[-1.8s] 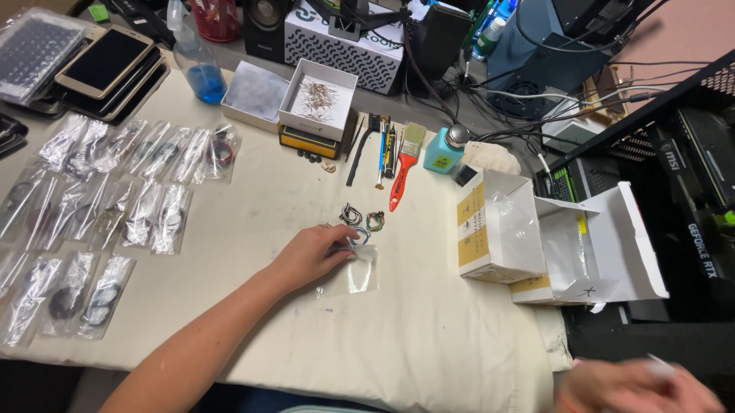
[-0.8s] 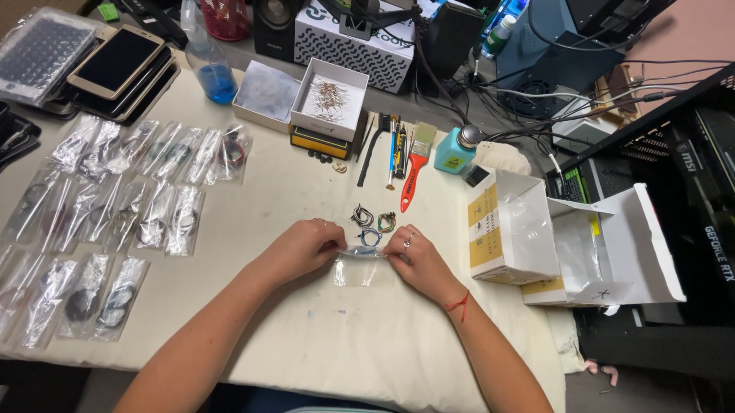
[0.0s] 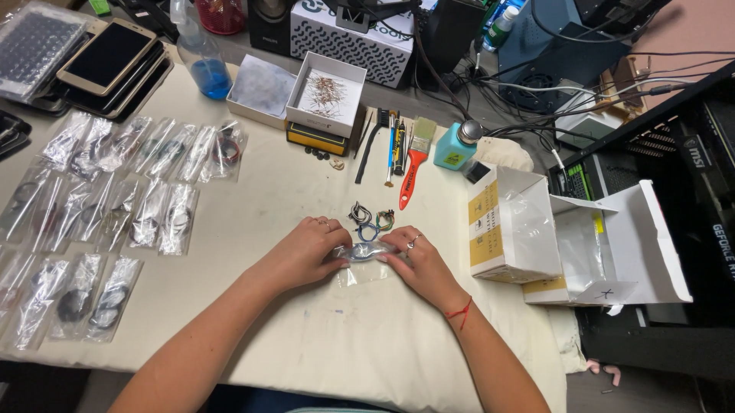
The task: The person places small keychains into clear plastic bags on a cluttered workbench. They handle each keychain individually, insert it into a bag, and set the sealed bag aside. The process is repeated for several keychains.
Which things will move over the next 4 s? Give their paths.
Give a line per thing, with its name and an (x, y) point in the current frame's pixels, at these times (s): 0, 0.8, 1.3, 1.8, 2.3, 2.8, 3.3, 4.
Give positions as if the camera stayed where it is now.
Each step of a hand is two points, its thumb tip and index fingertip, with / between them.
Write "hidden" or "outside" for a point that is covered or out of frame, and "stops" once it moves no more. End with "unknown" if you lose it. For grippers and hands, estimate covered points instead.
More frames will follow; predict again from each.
left hand: (345, 264)/(344, 251) (351, 267)/(354, 264) (346, 265)/(357, 250) (341, 262)/(357, 250) (343, 255)/(360, 237) (343, 260)/(360, 241) (329, 251)/(350, 244) (341, 262)/(349, 257)
right hand: (381, 256)/(378, 242) (378, 254)/(379, 244) (377, 261)/(382, 248) (381, 260)/(379, 249) (381, 259)/(375, 244) (377, 259)/(366, 243) (382, 260)/(371, 254) (382, 265)/(366, 261)

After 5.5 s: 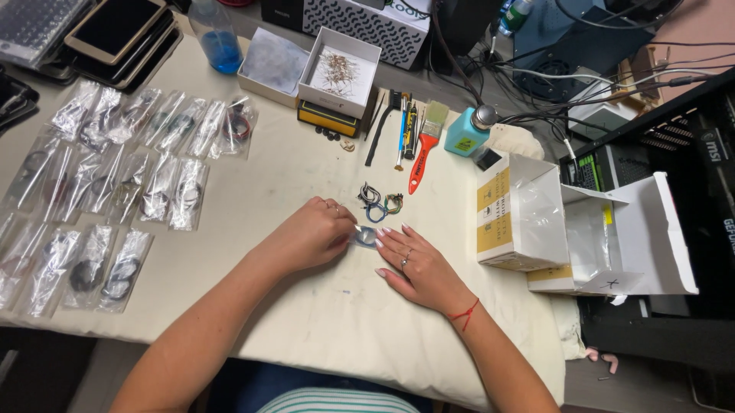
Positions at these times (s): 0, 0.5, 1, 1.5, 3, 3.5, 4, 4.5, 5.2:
clear plastic bag with blue cord keychain: (365, 236) (360, 233) (358, 235) (358, 235) (363, 238) (377, 243) (379, 248) (255, 180) (224, 178)
left hand: (348, 243)/(351, 235) (369, 280)/(369, 237) (369, 284)/(368, 238) (370, 284)/(369, 238) (354, 248)/(351, 234) (356, 239)/(364, 227) (356, 241)/(364, 237) (246, 195)/(254, 181) (224, 181)/(222, 175)
right hand: (376, 271)/(373, 246) (367, 286)/(368, 240) (365, 288)/(366, 241) (366, 289)/(367, 241) (373, 284)/(371, 244) (422, 256)/(408, 230) (411, 257)/(401, 234) (415, 251)/(413, 227) (450, 246)/(446, 218)

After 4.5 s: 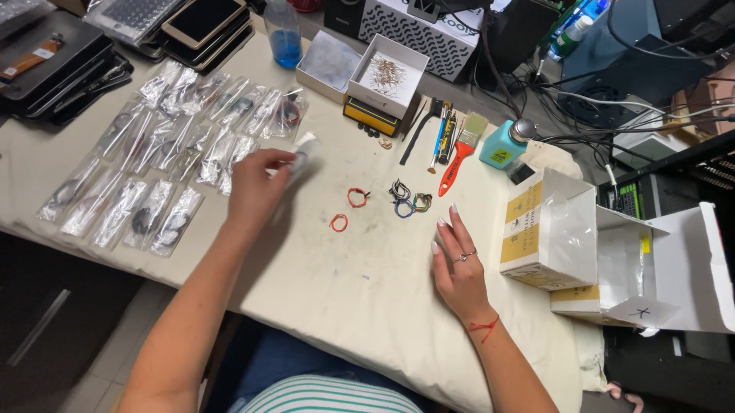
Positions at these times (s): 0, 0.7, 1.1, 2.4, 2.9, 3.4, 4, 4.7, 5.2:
clear plastic bag with blue cord keychain: (299, 158) (272, 153) (266, 163) stops
clear plastic bag: hidden hidden hidden (562, 228) (418, 230) (388, 229) (421, 202) (394, 168) (341, 139)
left hand: (288, 173)/(297, 161) (271, 158)/(270, 152) (344, 156)/(340, 153) (367, 185)/(373, 177) (391, 236)/(394, 234) (370, 203)/(368, 203) (344, 176)/(350, 160) (349, 153)/(334, 172) (361, 178)/(337, 202)
right hand: (437, 247)/(438, 223) (472, 247)/(472, 219) (474, 245)/(463, 218) (595, 234)/(585, 229) (452, 219)/(442, 212) (467, 220)/(458, 217) (498, 208)/(499, 210) (402, 208)/(432, 177) (375, 178)/(372, 160)

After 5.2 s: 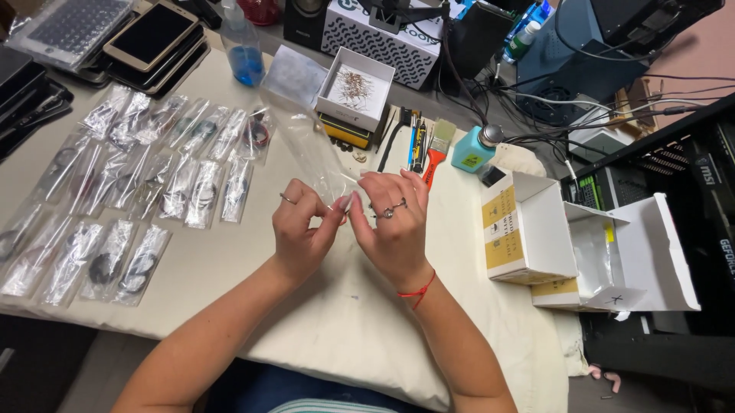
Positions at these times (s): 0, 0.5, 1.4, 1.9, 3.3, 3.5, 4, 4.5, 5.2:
clear plastic bag: (319, 161) (332, 173) (330, 165) (330, 165) (335, 182) (337, 184) (371, 206) (439, 217) (413, 163)
multicolored cord keychain: hidden hidden (404, 213) (405, 208) (360, 205) (347, 208) (371, 233) (393, 256) (376, 245)
left hand: (344, 199)/(321, 225) (355, 199)/(331, 217) (322, 183)/(329, 193) (320, 185)/(337, 181) (354, 213)/(371, 186) (347, 207)/(364, 180) (359, 211)/(345, 156) (390, 272)/(401, 250) (386, 244)/(388, 233)
right hand: (358, 197)/(353, 180) (378, 181)/(371, 174) (412, 215)/(412, 204) (411, 207)/(415, 203) (369, 203)/(374, 206) (370, 202)/(374, 202) (409, 200)/(418, 200) (506, 173)/(517, 185) (449, 181)/(473, 143)

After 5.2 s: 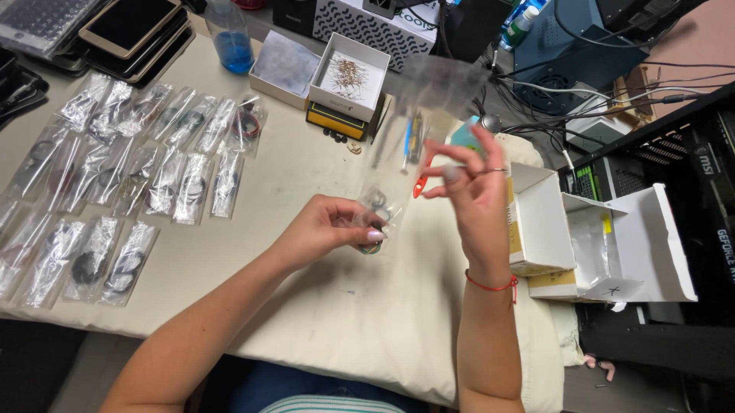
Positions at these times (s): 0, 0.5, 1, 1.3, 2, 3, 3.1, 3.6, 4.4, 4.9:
clear plastic bag: (408, 155) (369, 132) (367, 183) (366, 178) (373, 226) (360, 224) (358, 225) (359, 222) (368, 220) (378, 228)
multicolored cord keychain: (370, 240) (370, 210) (371, 193) (372, 188) (383, 228) (369, 227) (368, 220) (370, 207) (377, 203) (387, 219)
left hand: (380, 238)/(382, 227) (351, 184)/(374, 190) (359, 191)/(363, 181) (338, 177)/(343, 178) (330, 221)/(322, 223) (362, 244)/(341, 178) (358, 238)/(338, 171) (351, 223)/(352, 205) (339, 212)/(355, 206) (322, 216)/(355, 217)
right hand: (445, 173)/(469, 134) (390, 189)/(402, 191) (377, 197)/(383, 181) (398, 184)/(401, 179) (435, 218)/(424, 219) (388, 233)/(414, 175) (384, 231)/(398, 185) (388, 218)/(400, 222) (397, 220)/(406, 208) (425, 209)/(418, 214)

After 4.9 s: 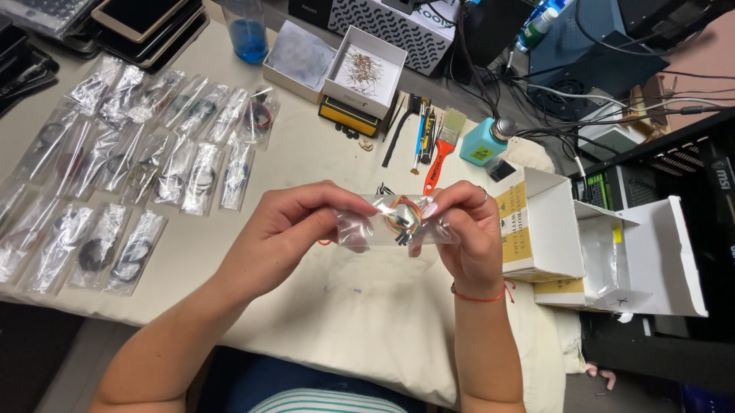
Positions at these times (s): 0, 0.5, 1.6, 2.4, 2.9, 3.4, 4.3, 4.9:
clear plastic bag: (393, 227) (385, 218) (383, 197) (382, 201) (384, 198) (387, 196) (382, 213) (381, 214)
multicolored cord keychain: (403, 218) (393, 214) (392, 194) (393, 197) (392, 191) (397, 193) (390, 214) (391, 217)
left hand: (337, 213)/(371, 215) (370, 234)/(364, 210) (359, 212)/(343, 153) (362, 208)/(345, 224) (362, 219)/(357, 187) (351, 203)/(368, 194) (365, 220)/(351, 202) (366, 224)/(368, 200)
right hand: (441, 210)/(433, 215) (417, 223)/(422, 198) (412, 204)/(422, 204) (411, 212)/(424, 210) (409, 208)/(428, 207) (418, 208)/(422, 202) (440, 227)/(412, 220) (393, 230)/(400, 208)

